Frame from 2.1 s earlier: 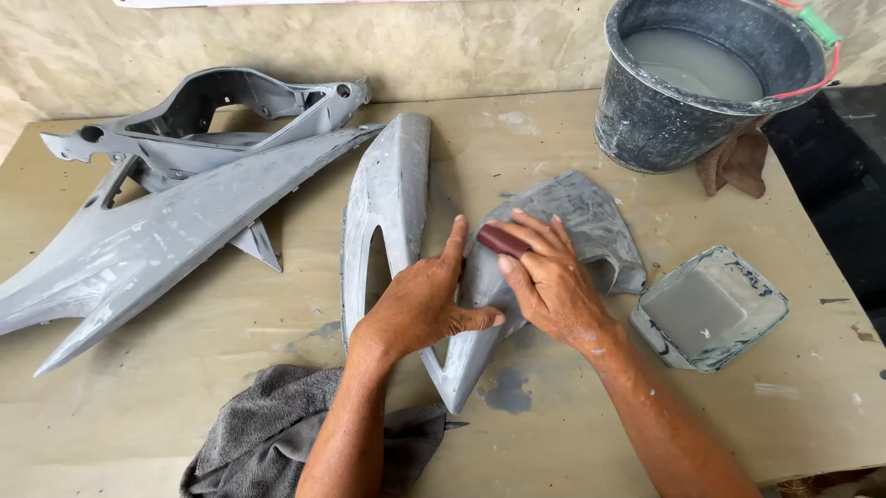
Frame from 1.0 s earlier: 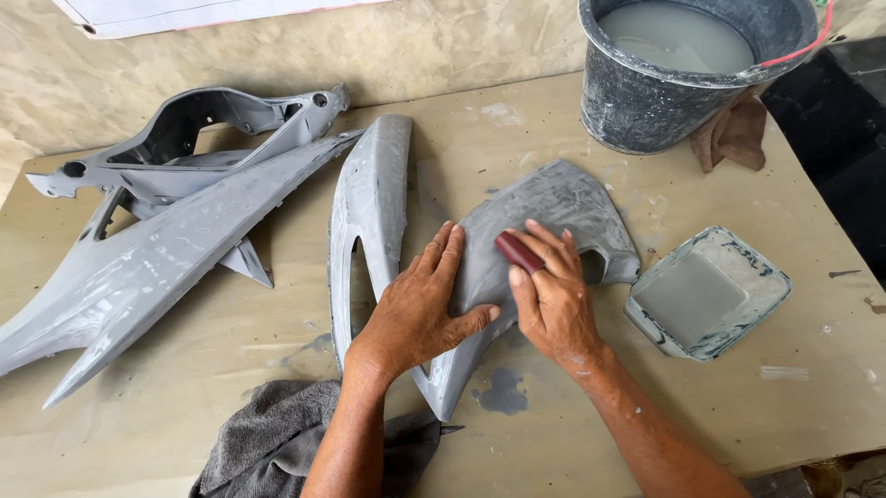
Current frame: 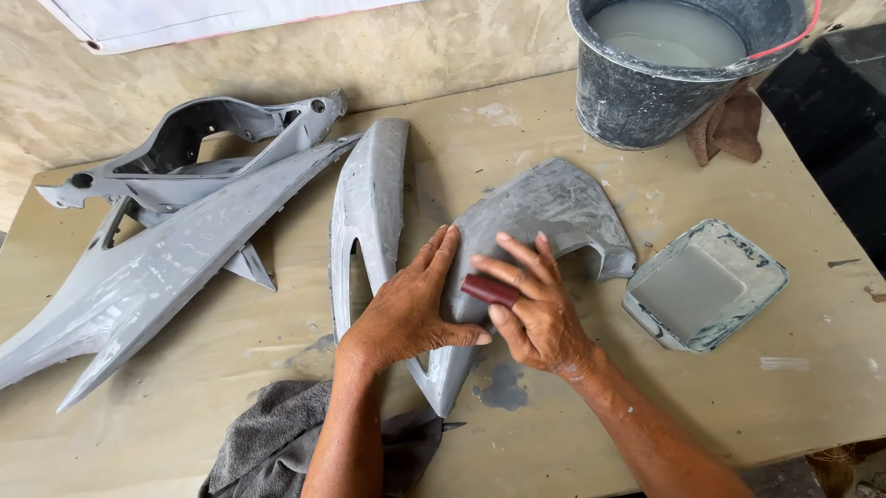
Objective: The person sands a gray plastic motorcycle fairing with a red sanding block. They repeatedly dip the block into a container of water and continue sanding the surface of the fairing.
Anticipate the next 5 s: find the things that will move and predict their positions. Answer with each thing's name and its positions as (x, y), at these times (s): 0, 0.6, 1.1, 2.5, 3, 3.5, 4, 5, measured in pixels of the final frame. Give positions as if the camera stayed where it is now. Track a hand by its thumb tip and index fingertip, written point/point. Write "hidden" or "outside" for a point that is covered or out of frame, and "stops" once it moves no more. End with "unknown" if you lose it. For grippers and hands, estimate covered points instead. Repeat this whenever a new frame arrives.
red sanding block: (490, 290) (522, 253) (512, 260) (526, 233) (522, 223) (505, 225) (484, 241) (487, 209)
left hand: (489, 342)/(450, 228) (487, 341)/(451, 229) (496, 320)/(456, 228) stops
right hand: (492, 305)/(476, 285) (516, 270)/(508, 249) (504, 276)/(496, 254) (523, 243)/(517, 233) (523, 235)/(510, 225) (503, 239)/(492, 235) (486, 252)/(475, 258) (490, 216)/(485, 229)

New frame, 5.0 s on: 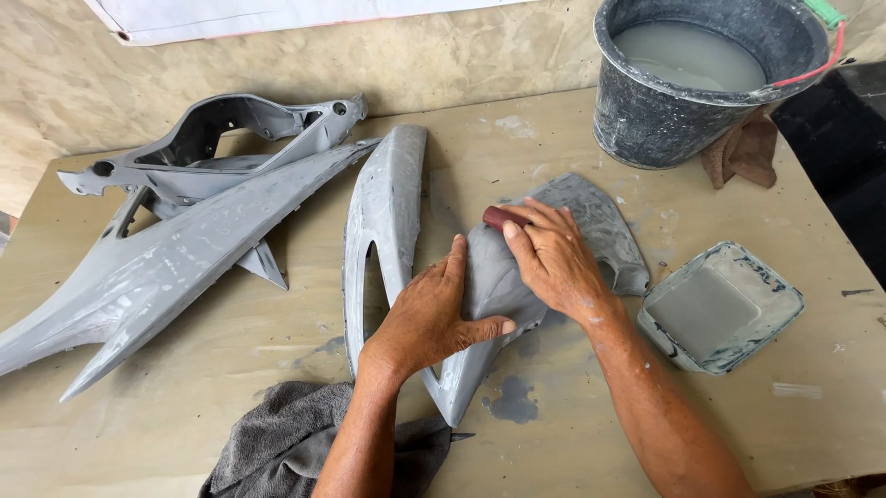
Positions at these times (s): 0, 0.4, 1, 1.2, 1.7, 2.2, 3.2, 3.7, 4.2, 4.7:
red sanding block: (505, 219) (507, 216) (493, 226) (509, 213) (509, 213) (488, 234) (495, 229) (486, 238) (489, 235) (501, 220)
right hand: (509, 225)/(501, 238) (510, 224)/(504, 234) (496, 234)/(485, 241) (507, 220)/(504, 233) (507, 225)/(505, 236) (492, 242)/(480, 251) (498, 234)/(503, 263) (490, 244)/(488, 267) (491, 238)/(493, 264) (504, 229)/(495, 239)

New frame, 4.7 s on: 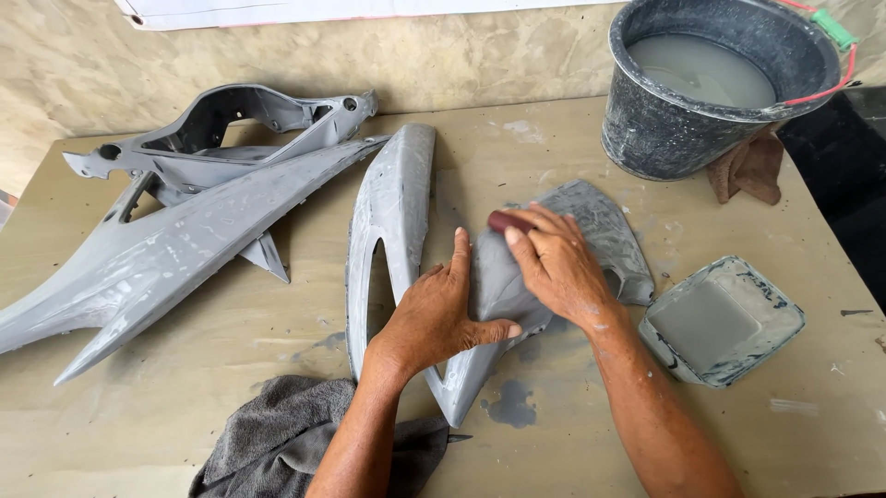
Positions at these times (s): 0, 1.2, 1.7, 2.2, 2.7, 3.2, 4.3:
red sanding block: (509, 223) (493, 245) (493, 248) (491, 258) (494, 249) (501, 233) (495, 238)
right hand: (512, 232)/(503, 242) (492, 260)/(495, 269) (493, 262)/(490, 273) (492, 265)/(492, 281) (495, 256)/(493, 269) (501, 244)/(497, 251) (494, 246)/(495, 258)

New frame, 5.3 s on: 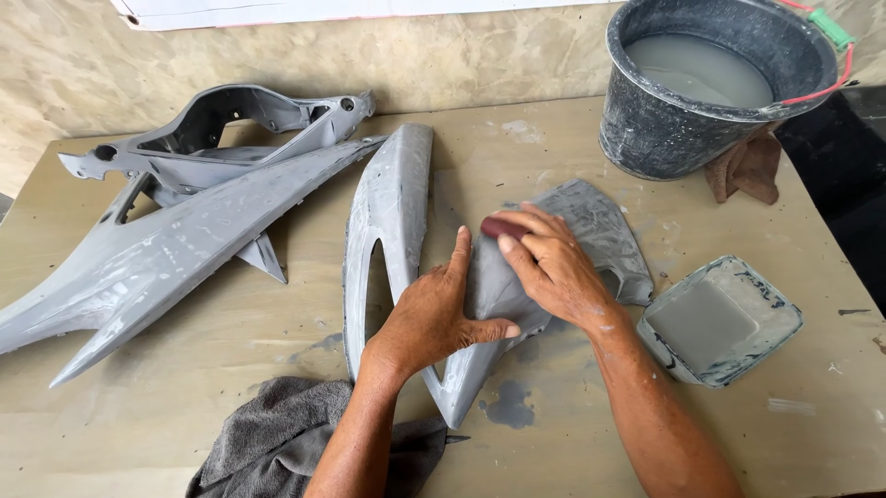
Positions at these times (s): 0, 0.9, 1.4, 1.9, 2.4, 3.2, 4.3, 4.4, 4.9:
red sanding block: (505, 228) (507, 258) (517, 256) (516, 257) (503, 278) (515, 276) (511, 263) (502, 276) (501, 278)
left hand: (513, 335)/(455, 232) (514, 336)/(460, 239) (518, 333)/(465, 243) stops
right hand: (505, 239)/(494, 249) (508, 266)/(502, 275) (520, 272)/(509, 266) (510, 272)/(503, 263) (500, 294)/(495, 291) (509, 291)/(502, 284) (506, 280)/(501, 275) (498, 291)/(493, 285) (497, 295)/(491, 286)

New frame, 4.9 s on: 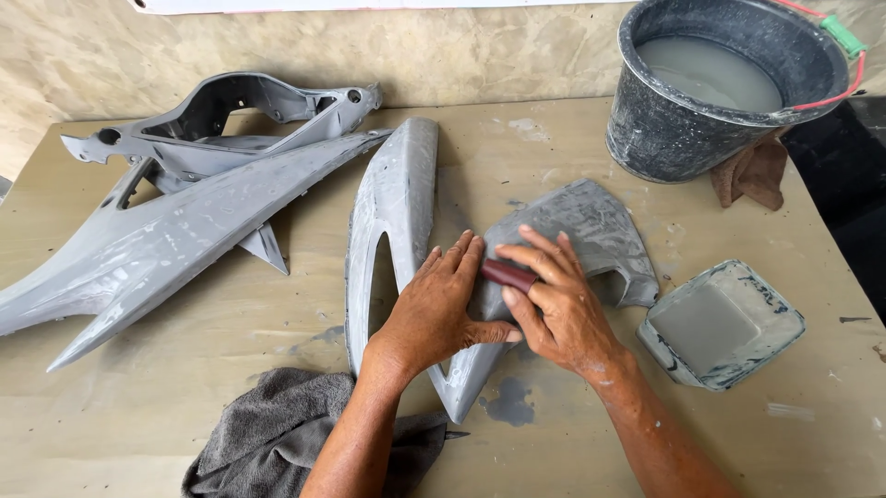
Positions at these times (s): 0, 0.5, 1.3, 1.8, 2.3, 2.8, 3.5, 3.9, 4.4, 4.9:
red sanding block: (509, 275) (527, 264) (555, 260) (557, 260) (544, 272) (595, 255) (704, 311) (710, 312) (718, 313) (661, 255)
left hand: (520, 344)/(475, 243) (521, 344)/(480, 240) (519, 345)/(494, 243) (519, 344)/(501, 249) (523, 342)/(497, 247) (532, 343)/(508, 255) (690, 347)/(681, 345) (684, 334)/(684, 324) (693, 324)/(689, 312) (634, 291)/(642, 264)
right hand: (505, 292)/(498, 282) (522, 275)/(513, 270) (550, 269)/(540, 260) (548, 267)/(539, 256) (533, 283)/(524, 270) (595, 266)/(579, 265) (716, 340)/(702, 333) (735, 336)/(724, 338) (733, 329)/(722, 323) (664, 278)/(666, 271)

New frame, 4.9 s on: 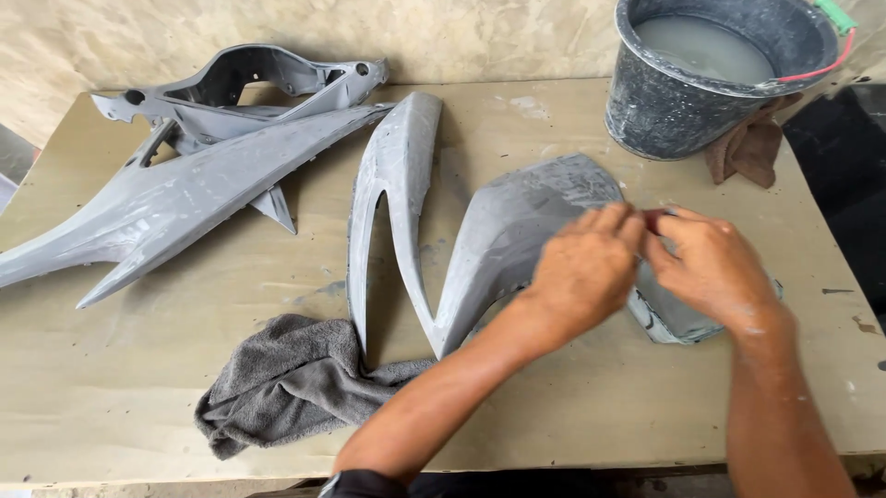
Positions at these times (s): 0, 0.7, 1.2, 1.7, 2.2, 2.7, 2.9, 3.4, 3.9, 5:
red sanding block: (648, 219) (499, 242) (509, 219) (508, 227) (495, 254) (502, 221) (492, 246) (493, 239) (506, 211) (496, 218)
left hand: (621, 251)/(629, 226) (466, 212)/(470, 203) (462, 211)/(470, 204) (461, 212)/(474, 206) (463, 213)/(475, 211) (461, 213)/(474, 213) (460, 213)/(471, 217) (459, 211)/(471, 218) (458, 213)/(472, 219) (453, 207)/(466, 196)
right hand: (650, 241)/(653, 236) (490, 256)/(486, 244) (505, 232)/(497, 218) (503, 239)/(496, 231) (488, 263)/(485, 257) (497, 232)/(494, 225) (486, 259)/(483, 252) (491, 245)/(489, 245) (504, 224)/(495, 218) (496, 228)/(493, 228)

